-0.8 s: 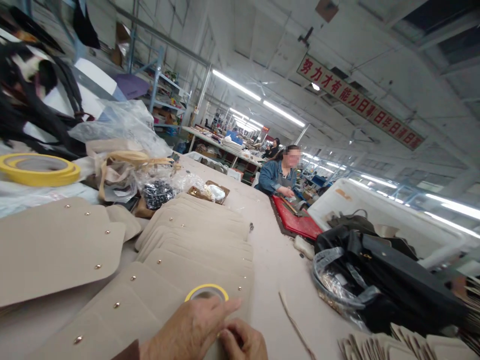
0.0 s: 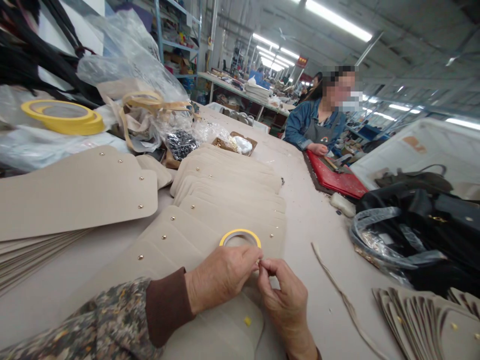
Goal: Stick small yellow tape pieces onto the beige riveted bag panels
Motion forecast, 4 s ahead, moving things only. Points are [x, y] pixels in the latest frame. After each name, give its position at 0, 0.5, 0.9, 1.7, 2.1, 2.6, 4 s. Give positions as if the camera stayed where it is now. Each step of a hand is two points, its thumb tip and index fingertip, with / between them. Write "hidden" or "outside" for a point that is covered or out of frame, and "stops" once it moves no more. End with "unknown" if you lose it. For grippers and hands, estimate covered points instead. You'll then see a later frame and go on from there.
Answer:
small yellow tape piece: hidden [272, 261] [269, 266] [267, 269] [262, 266] hidden hidden
left hand: [254, 267]/[260, 265] [255, 264]/[255, 271] [243, 258]/[245, 261] [246, 262]/[245, 266] [248, 263]/[249, 266] [258, 268]/[267, 251] [247, 261]/[248, 265]
right hand: [267, 268]/[259, 268] [271, 258]/[270, 266] [271, 265]/[271, 270] [270, 271]/[269, 278] [265, 267]/[263, 274] [268, 271]/[263, 263] [268, 251]/[267, 258]

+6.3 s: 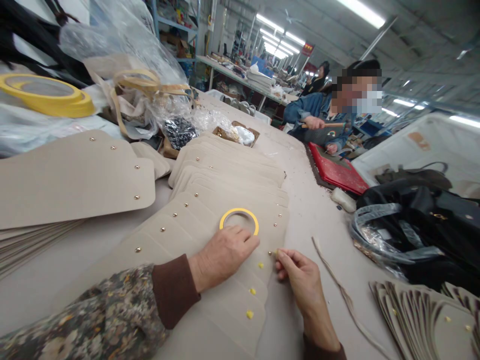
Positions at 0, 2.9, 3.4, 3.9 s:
thin yellow tape roll: [239, 227] hidden hidden [254, 213]

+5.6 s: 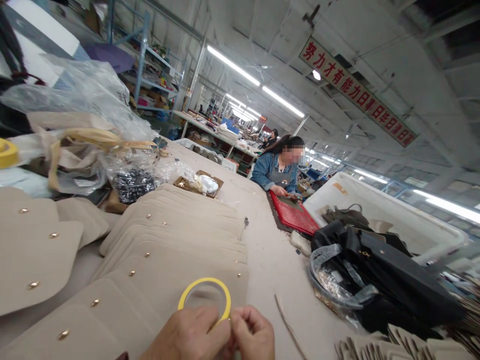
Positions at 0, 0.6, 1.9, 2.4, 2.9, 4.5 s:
thin yellow tape roll: [205, 302] [200, 294] [208, 289] [207, 295] [203, 291] [198, 289]
left hand: [223, 328]/[221, 338] [210, 323]/[211, 330] [219, 317]/[237, 304] [223, 323]/[235, 302] [209, 321]/[217, 331] [199, 324]/[210, 325]
right hand: [233, 308]/[233, 324] [229, 315]/[229, 329] [232, 321]/[226, 327] [234, 324]/[223, 325] [227, 315]/[225, 326] [232, 318]/[230, 332]

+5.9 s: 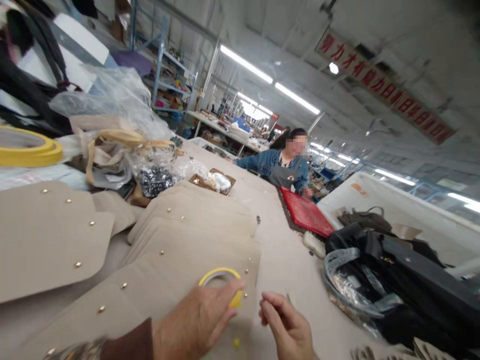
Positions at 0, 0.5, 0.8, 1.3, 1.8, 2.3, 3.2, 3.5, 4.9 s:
thin yellow tape roll: [221, 287] [220, 293] [213, 293] [217, 292] [211, 289] [211, 289] [215, 286] [218, 289] [197, 303]
left hand: [227, 314]/[244, 292] [232, 322]/[244, 306] [229, 321]/[230, 326] [231, 317]/[228, 328] [220, 325]/[219, 330] [218, 323]/[219, 329] [229, 313]/[241, 298] [235, 319]/[243, 301] [202, 333]/[207, 343]

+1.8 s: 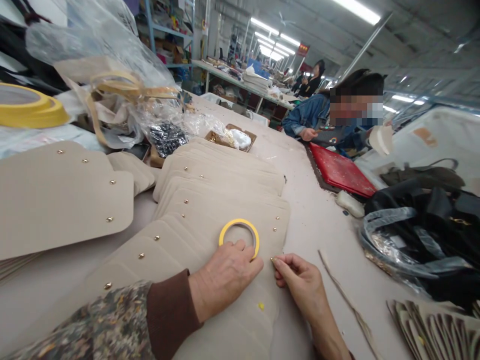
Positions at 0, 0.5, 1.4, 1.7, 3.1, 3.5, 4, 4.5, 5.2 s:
thin yellow tape roll: [239, 239] [239, 240] [243, 238] [247, 241] [227, 250] [227, 249] [226, 250] [236, 245] [233, 248]
left hand: [251, 268]/[250, 273] [249, 267]/[250, 272] [260, 261]/[272, 249] [267, 268]/[275, 254] [235, 274]/[240, 281] [237, 274]/[241, 279] [236, 274]/[239, 281] [248, 271]/[253, 272] [244, 274]/[254, 282]
right hand: [275, 258]/[274, 265] [275, 256]/[279, 256] [272, 268]/[269, 270] [275, 268]/[265, 266] [267, 277]/[269, 284] [260, 282]/[262, 295] [264, 284]/[263, 292] [261, 289]/[260, 305] [270, 276]/[259, 285]

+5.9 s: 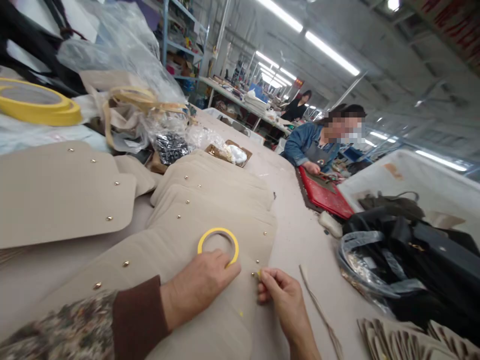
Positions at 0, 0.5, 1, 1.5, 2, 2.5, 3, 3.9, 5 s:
thin yellow tape roll: [218, 248] [217, 249] [217, 251] [223, 253] [224, 255] [226, 247] [228, 241] [225, 242] [231, 246]
small yellow tape piece: [259, 274] [250, 272] [248, 281] [246, 292] stops
left hand: [225, 272]/[229, 280] [222, 275]/[226, 281] [220, 274]/[226, 281] [238, 278]/[251, 261] [232, 278]/[237, 285] unknown
right hand: [260, 269]/[258, 277] [251, 271]/[251, 277] [251, 276]/[249, 281] [252, 280]/[248, 271] [251, 282]/[241, 287] unknown

